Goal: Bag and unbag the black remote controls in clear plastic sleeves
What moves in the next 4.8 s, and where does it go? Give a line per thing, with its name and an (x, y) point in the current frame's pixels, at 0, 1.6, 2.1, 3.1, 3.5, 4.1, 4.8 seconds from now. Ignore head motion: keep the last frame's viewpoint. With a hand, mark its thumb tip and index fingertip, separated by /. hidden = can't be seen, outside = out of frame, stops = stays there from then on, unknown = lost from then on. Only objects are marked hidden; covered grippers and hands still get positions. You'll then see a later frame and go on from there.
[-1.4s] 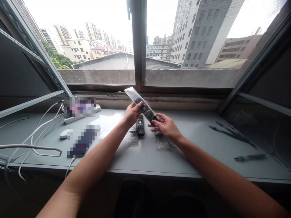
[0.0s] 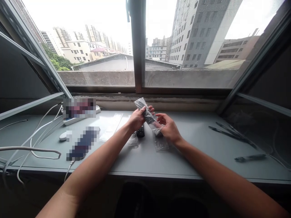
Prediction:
black remote control: (148, 116) (148, 128) stops
clear plastic sleeve: (148, 116) (149, 130) stops
clear plastic sleeve: (113, 124) (113, 124) (112, 124) (145, 112) (140, 109) (144, 112) (145, 112)
right hand: (153, 123)/(155, 117) (150, 133)/(149, 135) (151, 129)/(155, 135) (151, 127)/(153, 128) (157, 120)/(154, 118) (158, 120)/(152, 116) (156, 122)/(151, 116)

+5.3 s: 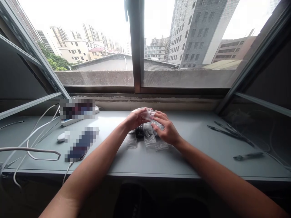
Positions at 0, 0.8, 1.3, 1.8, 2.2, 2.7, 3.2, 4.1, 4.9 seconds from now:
clear plastic sleeve: (145, 113) (144, 113) (145, 112) (147, 111) (145, 110) (146, 111) (138, 111) stops
left hand: (147, 108)/(151, 109) (148, 109)/(153, 109) (148, 108)/(154, 109) (144, 105)/(151, 105) (138, 103)/(142, 103) (137, 104)/(138, 103) (127, 100)/(129, 102) (131, 102)/(128, 102) (130, 101)/(128, 102)
right hand: (152, 125)/(148, 118) (153, 123)/(149, 115) (152, 125)/(147, 113) (152, 124)/(148, 114) (153, 125)/(148, 115) (151, 128)/(147, 112) (151, 127)/(148, 112) (149, 128)/(146, 117) (149, 130)/(147, 115)

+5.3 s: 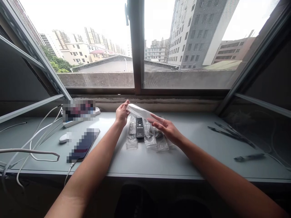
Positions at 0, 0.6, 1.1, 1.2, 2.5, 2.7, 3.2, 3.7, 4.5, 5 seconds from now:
black remote control: (140, 128) (140, 128) (140, 128) (140, 128) (150, 119) (155, 119) (156, 118) (159, 118) (155, 132) (154, 119)
clear plastic sleeve: (140, 112) (140, 113) (127, 107) (127, 107) (126, 108) stops
left hand: (128, 100)/(129, 103) (145, 110)/(149, 110) (124, 100)/(126, 102) (123, 101)/(126, 102) (122, 101)/(124, 102) (123, 101)/(125, 102) (124, 101)/(126, 102) (123, 101)/(125, 102) (123, 101)/(125, 102) (122, 102)/(123, 103)
right hand: (154, 123)/(150, 113) (163, 114)/(149, 113) (143, 139)/(140, 130) (141, 143)/(137, 131) (152, 124)/(154, 117) (153, 126)/(152, 121) (159, 115)/(152, 118) (161, 115)/(155, 116) (152, 128)/(150, 127) (155, 119)/(152, 122)

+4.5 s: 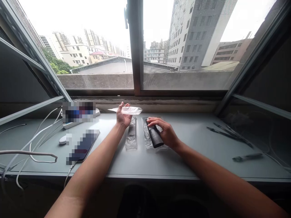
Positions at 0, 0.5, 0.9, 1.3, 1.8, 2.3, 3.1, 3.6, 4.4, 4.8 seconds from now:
black remote control: (154, 133) (152, 120) (149, 123) (148, 123) (147, 119) (145, 114) stops
clear plastic sleeve: (127, 111) (126, 111) (124, 112) (129, 111) (132, 104) (138, 105) (140, 109) (140, 110) (143, 113) (144, 113)
left hand: (123, 103)/(125, 103) (122, 103)/(123, 104) (120, 105)/(123, 106) (130, 103)/(133, 104) (140, 107)/(141, 106) (147, 114)/(149, 112) (141, 107)/(145, 107) (143, 109)/(145, 109) (143, 109)/(146, 109) (144, 110)/(148, 109)
right hand: (152, 128)/(149, 128) (155, 120)/(151, 123) (154, 122)/(151, 127) (153, 122)/(150, 122) (151, 125)/(150, 121) (151, 123)/(151, 118) (151, 123)/(153, 116) (150, 128)/(150, 119) (151, 126)/(155, 127) (151, 126)/(151, 120)

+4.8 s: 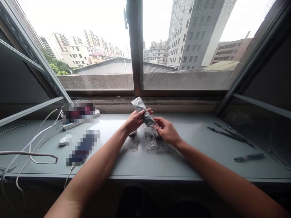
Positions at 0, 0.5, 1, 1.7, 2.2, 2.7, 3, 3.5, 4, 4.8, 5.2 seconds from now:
black remote control: (145, 115) (145, 117) (147, 117) (147, 116) (144, 123) (139, 135) stops
clear plastic sleeve: (145, 113) (146, 118) (148, 119) (147, 117) (145, 124) (139, 138) stops
left hand: (144, 111)/(148, 110) (141, 108)/(144, 107) (143, 109)/(145, 109) (144, 109)/(146, 108) (138, 110)/(139, 110) (140, 118)/(140, 119) (142, 122)/(140, 119) (144, 124)/(144, 121) (144, 124)/(147, 123) (144, 124)/(148, 123) (141, 119)/(142, 117)
right hand: (151, 126)/(151, 120) (150, 127)/(154, 126) (152, 126)/(153, 123) (151, 125)/(151, 132) (147, 133)/(148, 139) (146, 134)/(153, 140) (152, 131)/(151, 122) (152, 135)/(149, 125) (152, 134)/(149, 128) (151, 134)/(148, 128) (154, 129)/(148, 127)

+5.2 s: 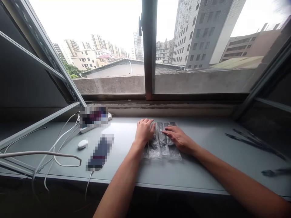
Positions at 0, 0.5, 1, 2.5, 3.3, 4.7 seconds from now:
black remote control: (173, 124) (173, 124) (173, 124) (181, 123) (169, 141) (173, 146)
clear plastic sleeve: (174, 124) (174, 124) (174, 124) (181, 124) (172, 145) (169, 140)
left hand: (155, 124)/(155, 122) (152, 123)/(152, 125) (151, 123)/(151, 126) (158, 121)/(160, 124) (159, 120)/(159, 129) (164, 125)/(158, 135)
right hand: (169, 135)/(162, 132) (167, 137)/(162, 133) (165, 138)/(161, 132) (180, 123)/(179, 124) (166, 141)/(166, 144) (166, 140)/(165, 144)

